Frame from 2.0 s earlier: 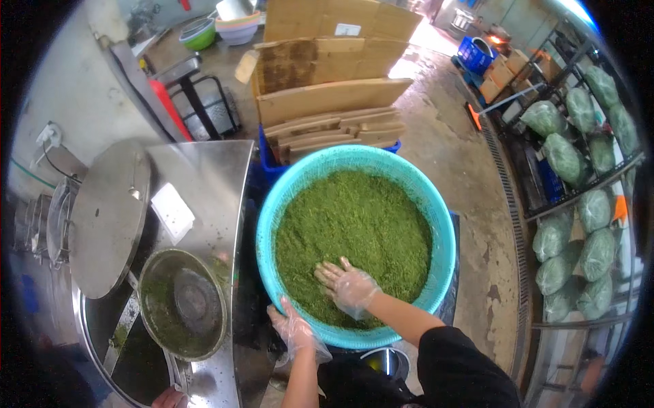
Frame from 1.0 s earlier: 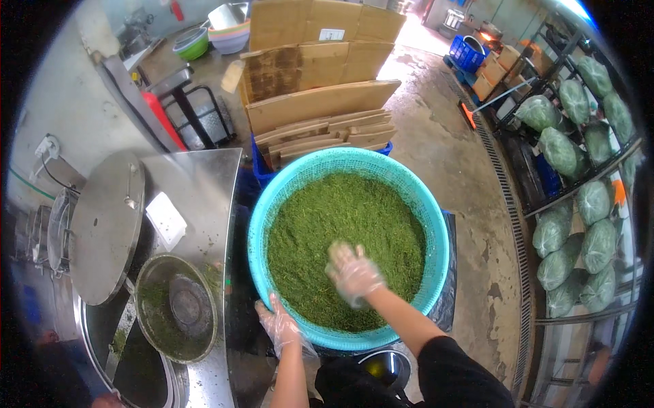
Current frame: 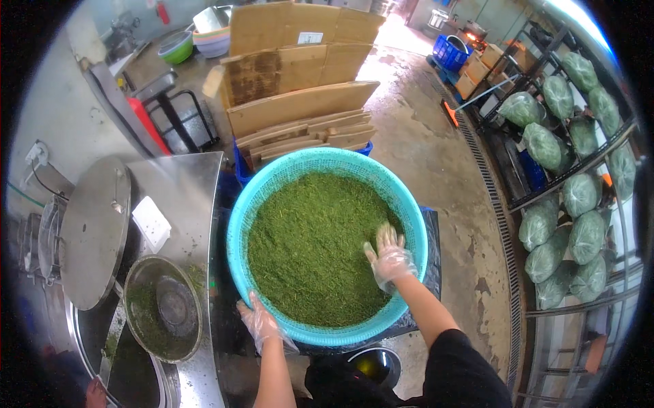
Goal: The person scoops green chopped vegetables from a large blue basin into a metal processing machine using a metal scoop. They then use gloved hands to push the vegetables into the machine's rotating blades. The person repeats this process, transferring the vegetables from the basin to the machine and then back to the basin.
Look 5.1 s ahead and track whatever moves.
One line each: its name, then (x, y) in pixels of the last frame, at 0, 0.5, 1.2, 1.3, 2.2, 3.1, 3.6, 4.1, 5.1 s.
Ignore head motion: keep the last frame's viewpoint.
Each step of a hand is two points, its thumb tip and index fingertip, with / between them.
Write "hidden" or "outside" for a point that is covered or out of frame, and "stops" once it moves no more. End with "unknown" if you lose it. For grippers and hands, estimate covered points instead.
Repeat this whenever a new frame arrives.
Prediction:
round metal bowl: (163, 309) (163, 309) (163, 309) (163, 309) (151, 302) (162, 337) (176, 340) (201, 348) (201, 363)
flat steel crossbar of the machine drum: (112, 339) (112, 339) (112, 339) (112, 339) (112, 339) (119, 343) (126, 340) stops
left hand: (251, 293)/(240, 303) (246, 294)/(254, 293) outside/(228, 400) outside outside (119, 369)/(107, 360) (126, 372)/(119, 367) (127, 376)/(121, 373) (134, 381)/(122, 372)
right hand: (368, 249)/(380, 230) (385, 235)/(383, 231) (349, 246)/(356, 245) (330, 243)/(340, 248) (196, 330)/(198, 305) (159, 333)/(161, 319) (190, 350)/(186, 328) (211, 348)/(206, 332) (210, 344)/(215, 340)

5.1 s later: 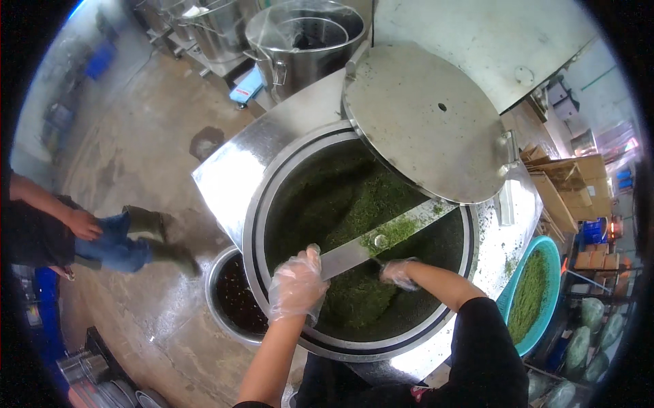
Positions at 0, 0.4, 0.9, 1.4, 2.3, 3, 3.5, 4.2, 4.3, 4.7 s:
round metal bowl: (360, 291) (373, 293) (382, 280) (387, 245) (552, 305) (565, 304) (563, 304) (404, 301) (399, 297) (408, 248)
flat steel crossbar of the machine drum: (379, 241) (376, 240) (370, 236) (312, 267) (388, 233) (391, 249) (380, 244) (365, 229) (363, 229) (368, 238)
left hand: (323, 278)/(311, 256) (324, 282)/(312, 243) (317, 288)/(307, 247) (303, 296)/(289, 254) (324, 293)/(314, 268) (364, 323)/(332, 300) (396, 314)/(381, 298) (295, 256)/(302, 212) (293, 259)/(299, 216) (307, 277)/(305, 242)
right hand: (392, 284)/(392, 283) (406, 274)/(388, 254) (420, 258)/(396, 233) (434, 253)/(429, 245) (533, 328)/(537, 321) (554, 328)/(571, 309) (550, 334)/(569, 327) (432, 305)/(410, 287) (425, 302)/(401, 286) (403, 259)/(387, 249)

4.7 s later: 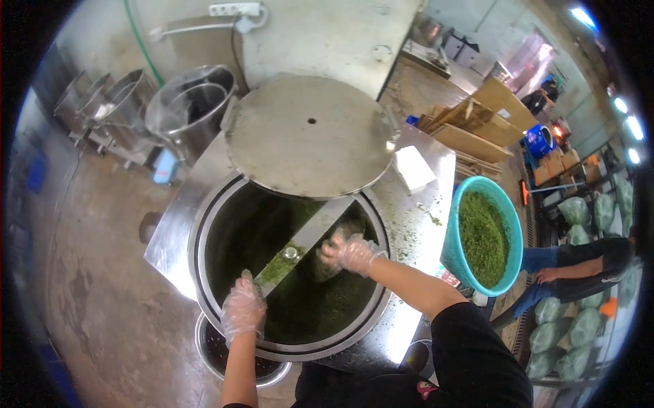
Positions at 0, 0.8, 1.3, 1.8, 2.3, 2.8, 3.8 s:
round metal bowl: (339, 248) (323, 251) (312, 277) (313, 295) (309, 303) (315, 305) (323, 268)
flat steel crossbar of the machine drum: (290, 253) (292, 255) (295, 255) (303, 252) (297, 252) (300, 250) (251, 278)
left hand: (259, 302)/(245, 275) (264, 302)/(237, 270) (270, 299)/(245, 261) (281, 291)/(249, 249) (260, 275)/(228, 249) (255, 278)/(237, 267) (238, 280)/(227, 271)
right hand: (339, 258)/(322, 256) (337, 260)/(323, 244) (328, 280)/(323, 272) (337, 284)/(335, 281) (340, 291)/(342, 291) (346, 283)/(331, 272) (362, 277)/(356, 268)

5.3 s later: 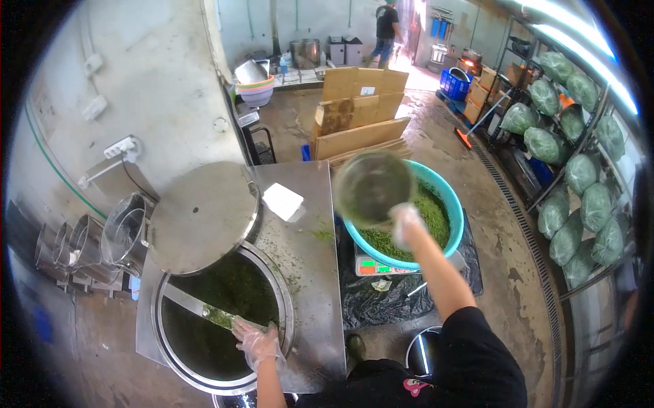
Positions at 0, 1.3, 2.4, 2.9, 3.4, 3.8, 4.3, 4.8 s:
round metal bowl: (375, 189) (303, 231) stops
long-handled metal spatula: (427, 284) (427, 284) (439, 272) (266, 292) (228, 307) (238, 292) (248, 278) (256, 266)
flat steel crossbar of the machine drum: (207, 312) hidden hidden (206, 315) (214, 311) (222, 304) (226, 310) (223, 309)
left hand: (274, 329)/(235, 319) (264, 340)/(257, 324) (257, 339)/(260, 325) (225, 353)/(205, 339) (214, 350)/(204, 345) (239, 349)/(212, 334) (248, 359)/(220, 341) (245, 353)/(216, 339)
right hand: (388, 217)/(388, 211) (418, 292)/(421, 295) (419, 338)/(417, 340) (350, 313)/(365, 299) (250, 290)/(251, 283) (306, 282)/(305, 275) (292, 307)/(296, 303) (281, 278)/(273, 266)

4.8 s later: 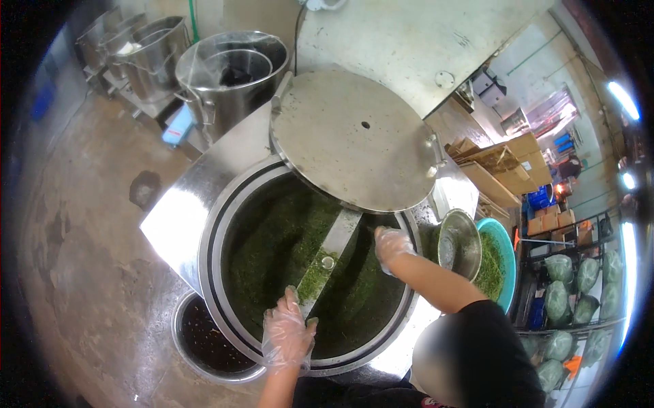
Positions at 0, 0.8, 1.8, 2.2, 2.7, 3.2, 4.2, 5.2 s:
long-handled metal spatula: (370, 230) hidden hidden (363, 258) (373, 267) (385, 277) hidden hidden
left hand: (316, 323)/(286, 288) (310, 323)/(282, 288) (291, 323)/(283, 292) (297, 321)/(284, 294) (301, 328)/(274, 296) (302, 327)/(271, 288) (348, 352)/(319, 333) (322, 357)/(295, 346)
right hand: (389, 261)/(387, 243) (386, 286)/(386, 282) (347, 268)/(345, 263) (370, 271)/(375, 267) (388, 283)/(384, 279) (440, 303)/(445, 293) (288, 273)/(286, 268) (316, 303)/(315, 298)

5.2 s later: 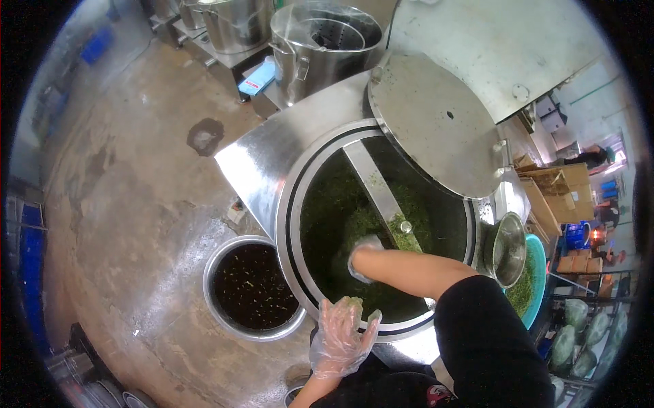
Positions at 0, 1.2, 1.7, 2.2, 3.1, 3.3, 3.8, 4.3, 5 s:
long-handled metal spatula: hidden (463, 255) (423, 228) (470, 267) (471, 261) (471, 260) (446, 240) (490, 264) hidden
left hand: (378, 321)/(359, 302) (350, 200)/(370, 183) (359, 204)/(376, 190) (349, 212)/(361, 190) (353, 213)/(364, 193) (352, 217)/(366, 194) (363, 237)/(375, 196) (338, 202)/(352, 184) (329, 224)/(337, 207)
right hand: (369, 273)/(368, 268) (462, 286)/(465, 284) (425, 253)/(423, 252) (450, 249)/(448, 251) (441, 247)/(438, 243) (457, 255)/(453, 255) (465, 257)/(467, 255) (529, 317)/(537, 310) (437, 292)/(433, 288)

